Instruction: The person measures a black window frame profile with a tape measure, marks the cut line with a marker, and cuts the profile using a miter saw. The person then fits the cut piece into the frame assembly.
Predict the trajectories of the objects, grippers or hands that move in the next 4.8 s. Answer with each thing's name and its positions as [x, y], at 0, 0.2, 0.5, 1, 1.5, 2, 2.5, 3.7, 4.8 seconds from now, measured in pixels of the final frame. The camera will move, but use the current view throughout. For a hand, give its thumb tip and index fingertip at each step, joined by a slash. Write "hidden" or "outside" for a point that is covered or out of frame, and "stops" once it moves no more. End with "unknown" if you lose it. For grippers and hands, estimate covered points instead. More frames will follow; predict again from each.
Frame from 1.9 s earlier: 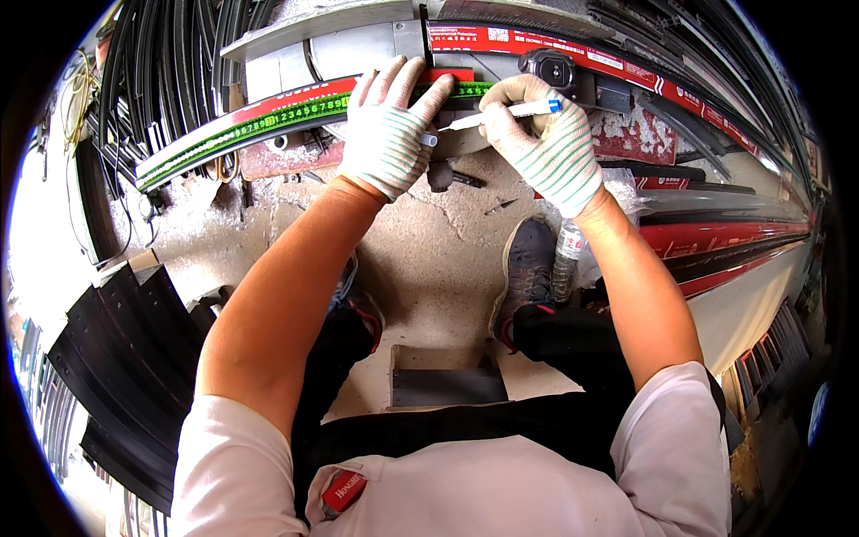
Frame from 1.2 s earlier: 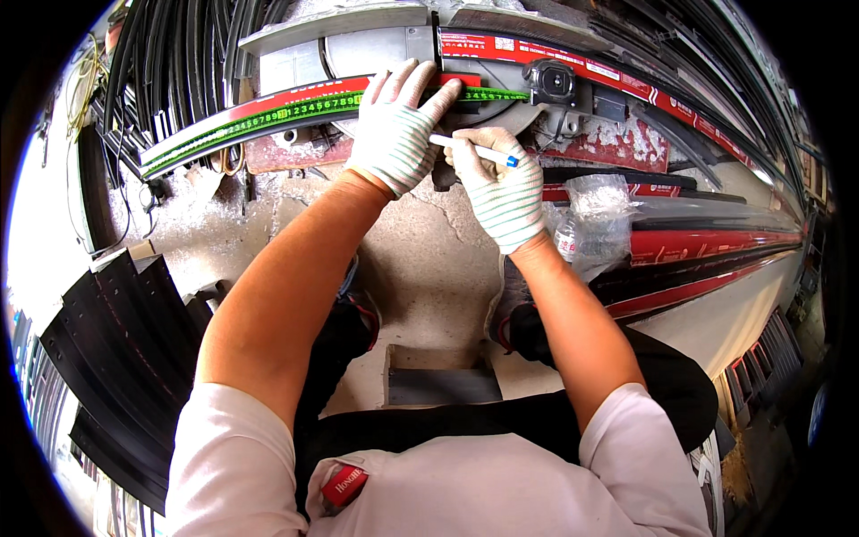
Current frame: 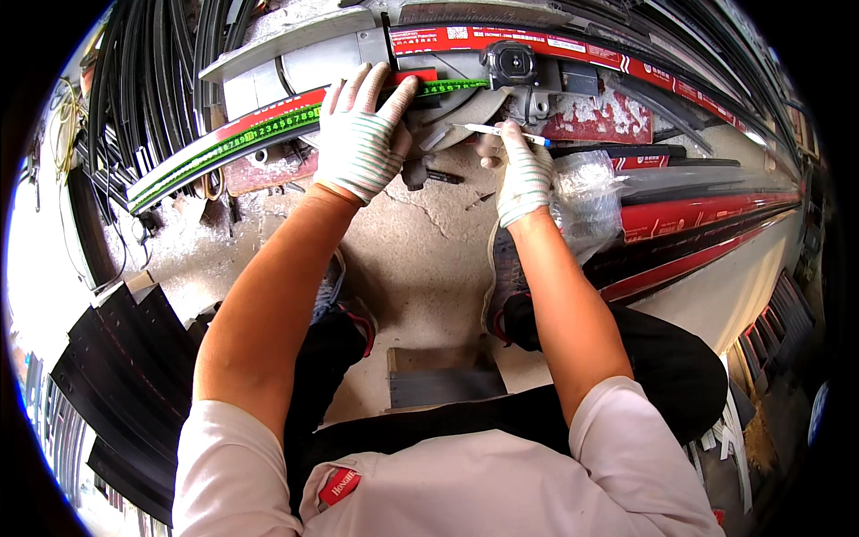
white marker with blue end: [502, 133] [499, 129] [497, 126] [496, 127] [487, 136] [486, 142] [473, 163] [430, 202] hidden
small translucent marker cap: [468, 126] [467, 126] [465, 126] [463, 132] [456, 142] [455, 147] [437, 166] [406, 208] hidden
left hand: [398, 123]/[417, 80] [398, 121]/[416, 79] [398, 122]/[416, 74] [408, 131]/[425, 90] [430, 164]/[435, 139] [443, 163]/[438, 146] [426, 180]/[415, 166] [312, 212]/[305, 207] [389, 221]/[379, 201]
right hand: [509, 121]/[502, 127] [505, 117]/[499, 122] [499, 114]/[494, 119] [492, 115]/[487, 122] [486, 121]/[481, 130] [486, 127]/[482, 137] [469, 143]/[460, 158] [430, 185]/[431, 197] [424, 186]/[421, 196]

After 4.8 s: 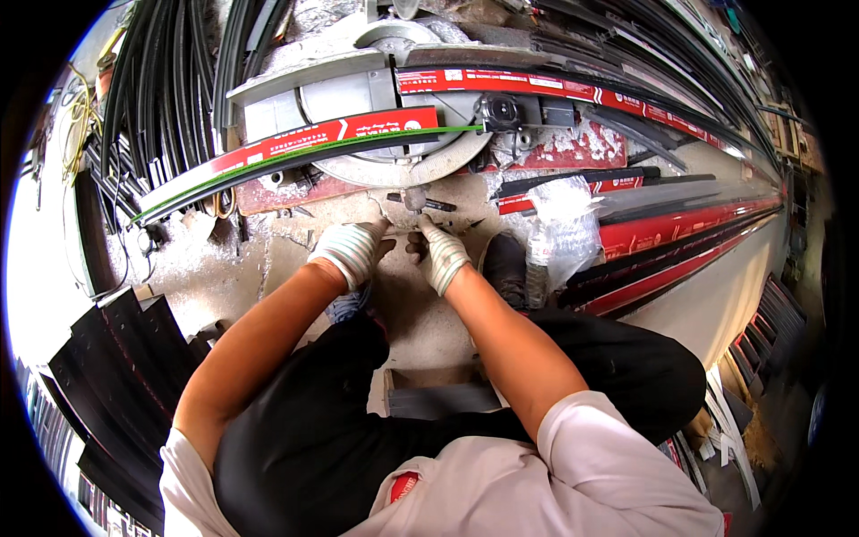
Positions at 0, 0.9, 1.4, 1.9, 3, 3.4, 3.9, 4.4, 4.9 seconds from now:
black tape measure with green blade: [499, 113] [499, 113] [499, 113] [499, 113] [500, 113] [493, 125] [467, 218] [447, 243] [443, 237]
left hand: [388, 244]/[378, 227] [341, 242]/[337, 227] [334, 244]/[330, 232] [325, 250]/[322, 238] [322, 243]/[318, 231] [333, 240]/[332, 225] [291, 178]/[285, 130] [249, 172]/[242, 129] [244, 176]/[238, 148]
right hand: [419, 214]/[416, 223] [573, 93]/[564, 102] [570, 81]/[565, 86] [585, 83]/[582, 87] [499, 137]/[494, 84] [497, 147]/[489, 99] [472, 235]/[464, 190] [452, 260]/[443, 220] [451, 229]/[451, 208]

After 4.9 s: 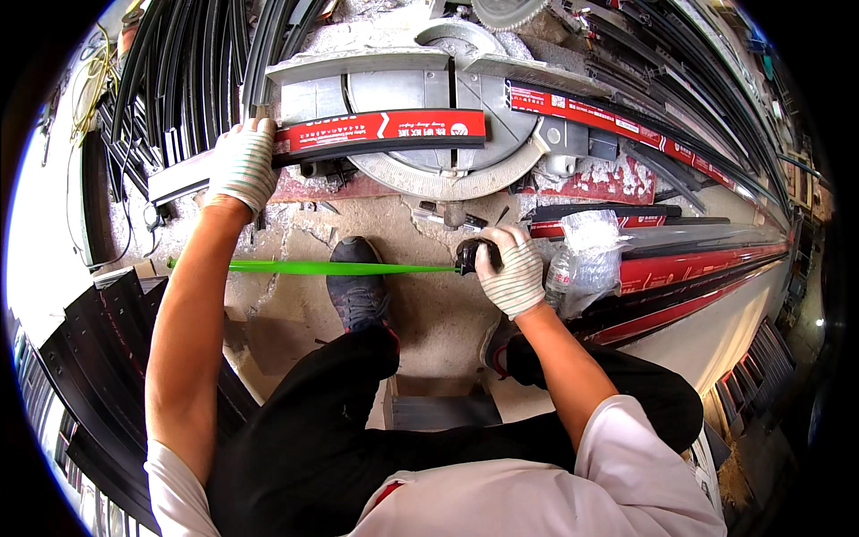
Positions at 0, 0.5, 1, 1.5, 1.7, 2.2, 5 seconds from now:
short black profile with red film: [311, 138] [306, 112] [297, 101] stops
left hand: [271, 160]/[268, 130] [255, 127]/[262, 107] [252, 116]/[256, 95] [250, 118]/[254, 94] [249, 121]/[254, 95] [267, 120]/[268, 93] [271, 109]/[277, 89]
right hand: [483, 249]/[487, 229] [440, 145]/[439, 153] [431, 103]/[422, 120] [433, 95]/[419, 115] stops

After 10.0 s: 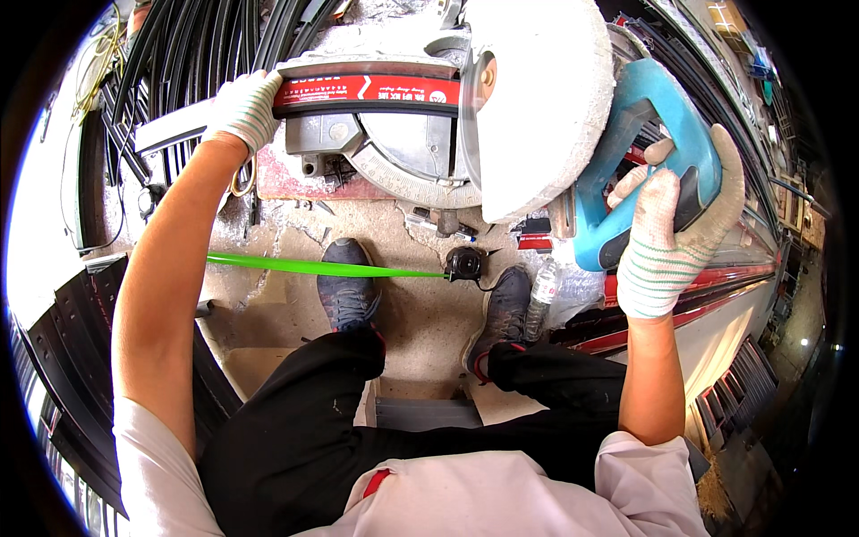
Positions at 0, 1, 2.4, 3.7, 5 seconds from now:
miter saw head with blue handle: [564, 115] [561, 115] [558, 116] [550, 119] [543, 120]
right hand: [656, 169]/[717, 130] [654, 174]/[713, 133] [647, 180]/[708, 141] [631, 193]/[696, 155] [618, 200]/[688, 167]

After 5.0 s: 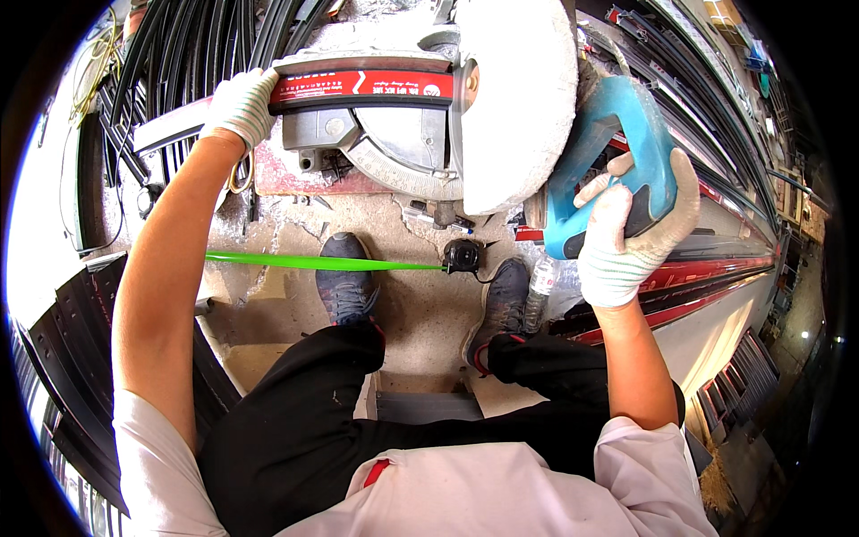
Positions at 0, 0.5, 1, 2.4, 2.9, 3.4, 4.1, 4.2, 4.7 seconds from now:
short black profile with red film: [286, 91] [286, 90] [287, 91] [288, 132] [288, 140] [291, 152] [286, 177] stops
miter saw head with blue handle: [537, 111] [535, 113] [535, 114] hidden hidden [512, 12] stops
left hand: [258, 106]/[269, 85] [257, 106]/[268, 84] [260, 104]/[270, 84] [272, 147]/[271, 124] [275, 165]/[272, 142] [276, 174]/[271, 151] [270, 208]/[262, 180] stops

